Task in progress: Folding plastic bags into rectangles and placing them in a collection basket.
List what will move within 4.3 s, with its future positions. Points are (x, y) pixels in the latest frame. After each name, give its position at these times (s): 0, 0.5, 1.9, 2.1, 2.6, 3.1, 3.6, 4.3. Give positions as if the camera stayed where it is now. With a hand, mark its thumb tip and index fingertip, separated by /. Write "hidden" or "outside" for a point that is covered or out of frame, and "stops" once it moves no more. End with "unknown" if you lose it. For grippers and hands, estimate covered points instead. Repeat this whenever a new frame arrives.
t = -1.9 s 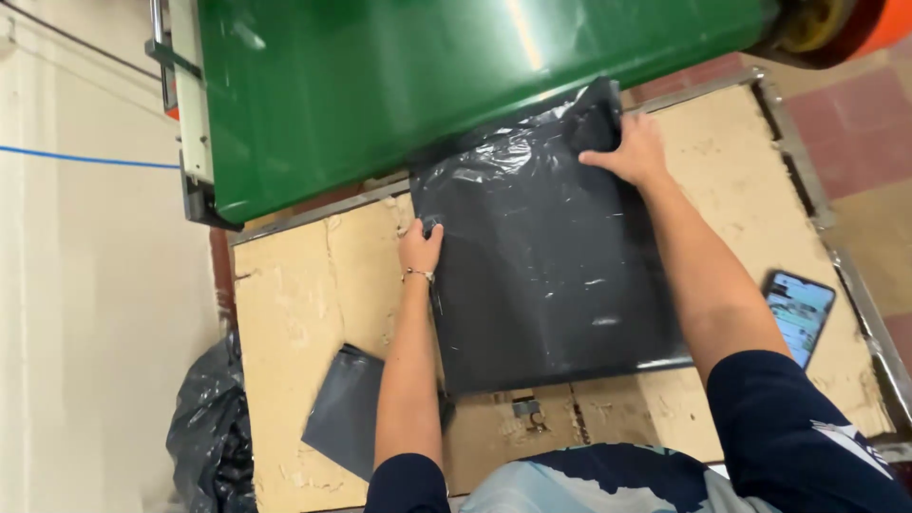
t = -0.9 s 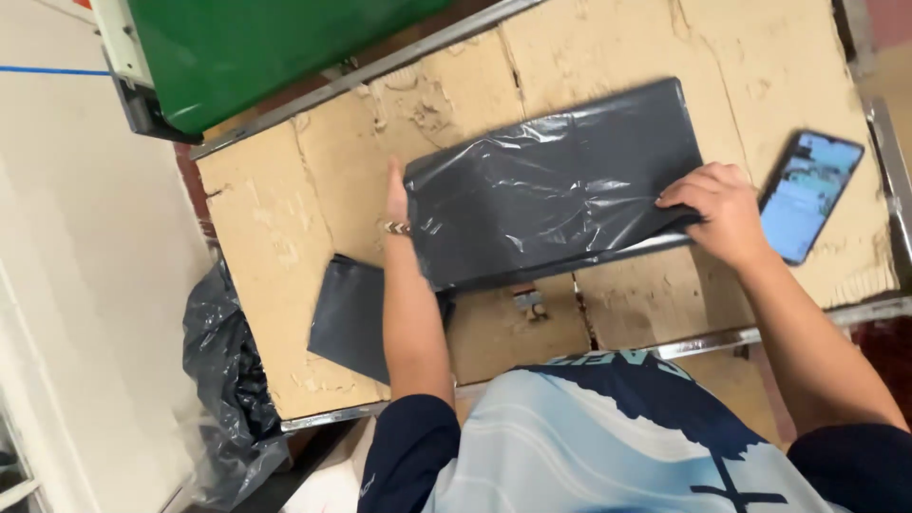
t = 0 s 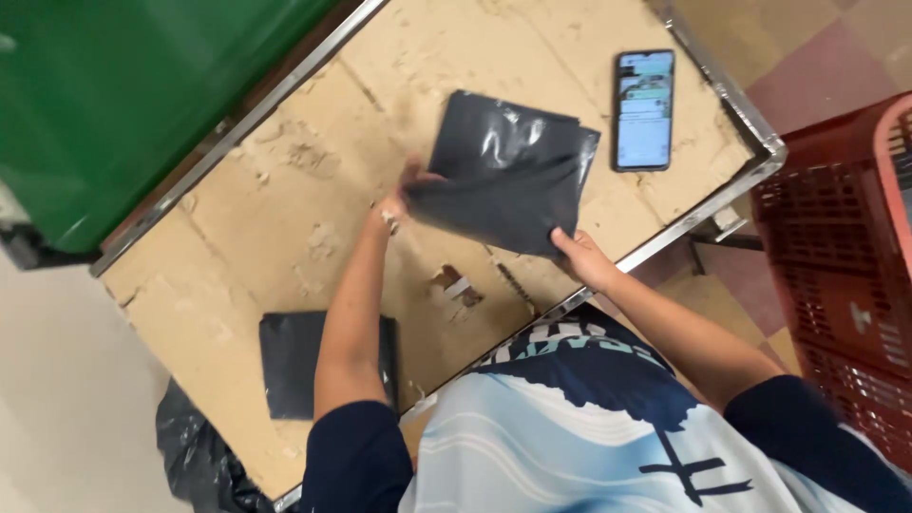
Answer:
black plastic bag: (506, 174) (480, 209) (452, 222) stops
smartphone: (644, 110) (644, 110) (534, 221) (530, 237) (522, 247) (519, 248) (517, 247) (513, 244)
left hand: (418, 158)/(448, 173) (411, 217)/(397, 226) (507, 242)/(505, 214) (513, 279)/(493, 226) (509, 310)/(484, 241) (512, 308)/(480, 245) (513, 299)/(478, 241) (503, 296)/(477, 236)
right hand: (548, 228)/(537, 239) (626, 202)/(624, 198) (553, 269)/(552, 215) (557, 279)/(541, 235) (557, 298)/(531, 239) (549, 289)/(528, 240) (547, 293)/(527, 239) (540, 289)/(524, 247)

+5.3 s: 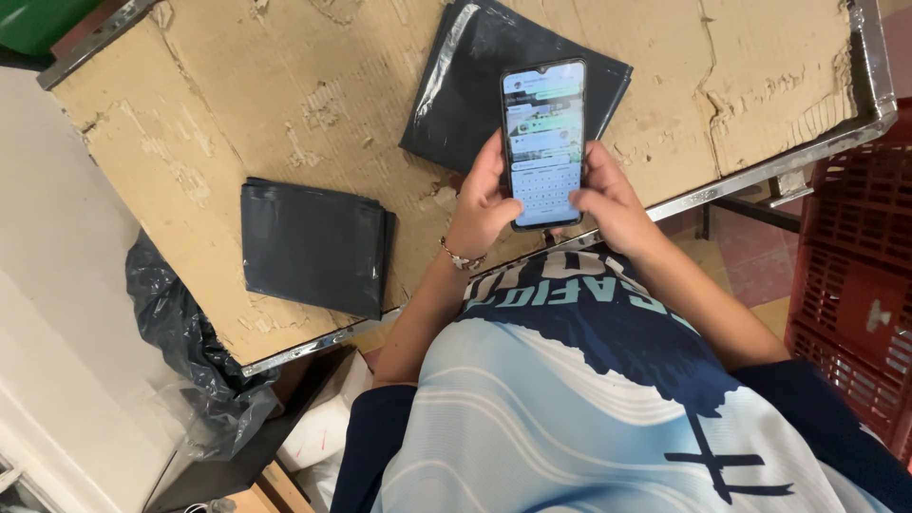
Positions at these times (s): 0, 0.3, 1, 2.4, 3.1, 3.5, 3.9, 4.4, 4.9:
smartphone: (544, 144) (537, 139) (539, 135) (525, 141) stops
left hand: (521, 205)/(511, 121) (515, 202)/(504, 116) (539, 221)/(495, 124) (505, 139)/(499, 125) (502, 138)/(497, 127) (502, 139)/(498, 127) (503, 139)/(497, 128) (505, 140)/(498, 129) (482, 131)/(490, 126)
right hand: (574, 198)/(565, 166) (568, 220)/(556, 156) (568, 220)/(563, 149) (550, 207)/(540, 151) (547, 200)/(537, 150) (548, 199)/(537, 149) (547, 203)/(536, 152) (548, 196)/(538, 149) (549, 194)/(539, 152)

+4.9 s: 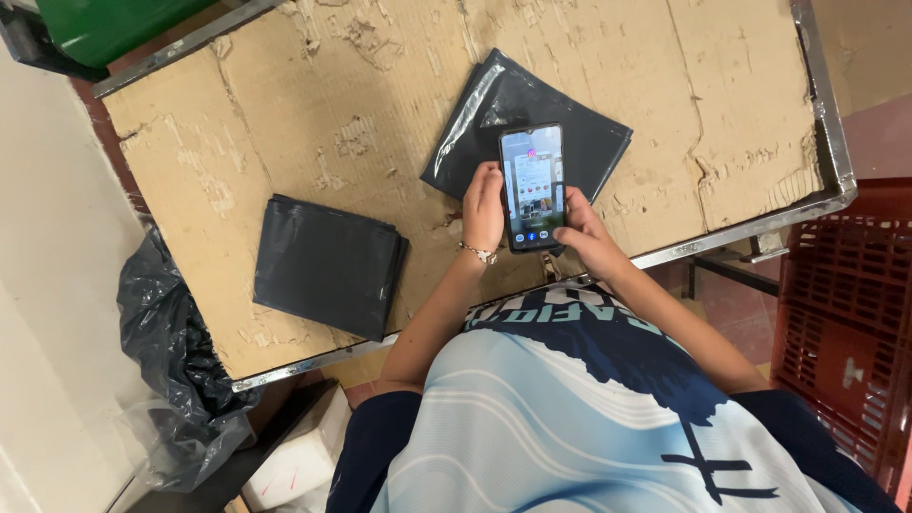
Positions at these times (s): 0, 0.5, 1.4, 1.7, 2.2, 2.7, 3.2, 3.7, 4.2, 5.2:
smartphone: (534, 187) (544, 200) (543, 180) (539, 183) (550, 178) (550, 176) (548, 177) (542, 180) (540, 180) (548, 181)
left hand: (498, 172)/(505, 169) (510, 186)/(516, 180) (514, 202)/(515, 162) (522, 211)/(513, 165) (532, 240)/(519, 154) (539, 234)/(512, 156) (525, 224)/(513, 156) (523, 215)/(516, 158) (528, 215)/(515, 161) (531, 218)/(519, 160)
right hand: (555, 233)/(548, 194) (566, 188)/(559, 201) (566, 232)/(557, 185) (562, 242)/(553, 187) (569, 239)/(564, 182) (568, 238)/(565, 181) (562, 237)/(565, 177) (556, 238)/(559, 184) (551, 242)/(553, 185) (568, 212)/(570, 189)

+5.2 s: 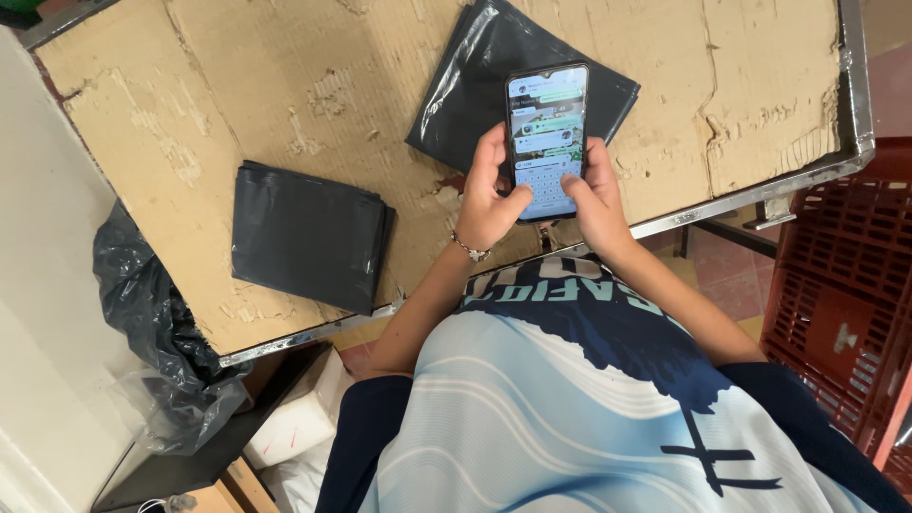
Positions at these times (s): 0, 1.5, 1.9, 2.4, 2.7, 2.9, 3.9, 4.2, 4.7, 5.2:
smartphone: (546, 143) (566, 143) (575, 140) (560, 139) stops
left hand: (527, 184)/(514, 118) (540, 191)/(532, 122) (546, 186)/(541, 116) (534, 188)/(528, 113) (535, 185)/(527, 113) (535, 187)/(525, 114) (533, 194)/(523, 114) (540, 191)/(522, 115) (531, 193)/(524, 112) (532, 195)/(525, 110)
right hand: (567, 177)/(570, 151) (602, 159)/(591, 161) (602, 167)/(596, 155) (568, 216)/(574, 148) (566, 203)/(575, 146) (561, 200)/(572, 146) (561, 209)/(575, 146) stops

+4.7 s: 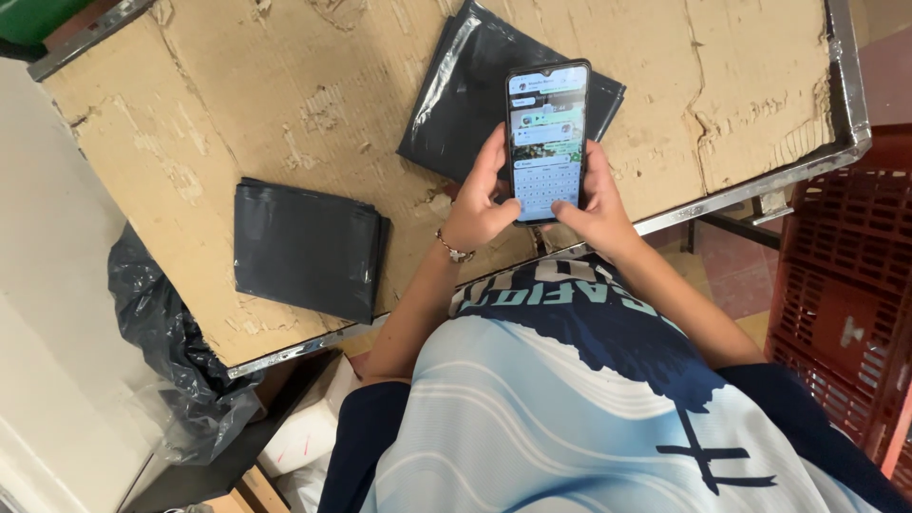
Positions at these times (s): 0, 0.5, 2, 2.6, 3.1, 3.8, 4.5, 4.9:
smartphone: (547, 143) (547, 143) (544, 142) (544, 143) (547, 144) (563, 142) (571, 145) (560, 149)
left hand: (521, 199)/(508, 120) (521, 200)/(509, 117) (515, 200)/(504, 121) (518, 203)/(507, 121) (519, 202)/(510, 120) (533, 202)/(526, 124) (542, 201)/(536, 125) (546, 177)/(534, 124)
right hand: (550, 210)/(563, 150) (548, 210)/(563, 144) (556, 210)/(559, 147) (558, 207)/(558, 147) (564, 189)/(565, 147) (581, 172)/(582, 152) (595, 170)/(591, 155) (578, 183)/(582, 157)

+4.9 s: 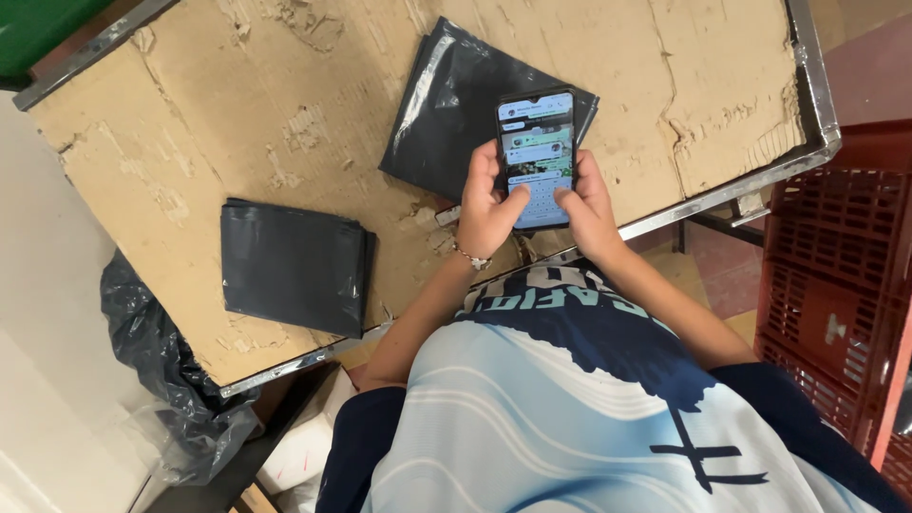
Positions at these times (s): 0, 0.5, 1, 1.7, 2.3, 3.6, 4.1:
left hand: (525, 188)/(511, 137) (520, 189)/(513, 139) (503, 213)/(498, 132) (504, 211)/(494, 132) (512, 211)/(505, 130) stops
right hand: (557, 194)/(559, 168) (556, 200)/(556, 166) (555, 232)/(543, 168) (556, 212)/(550, 163) (566, 192)/(562, 159) (566, 215)/(555, 160) (567, 189)/(560, 158)

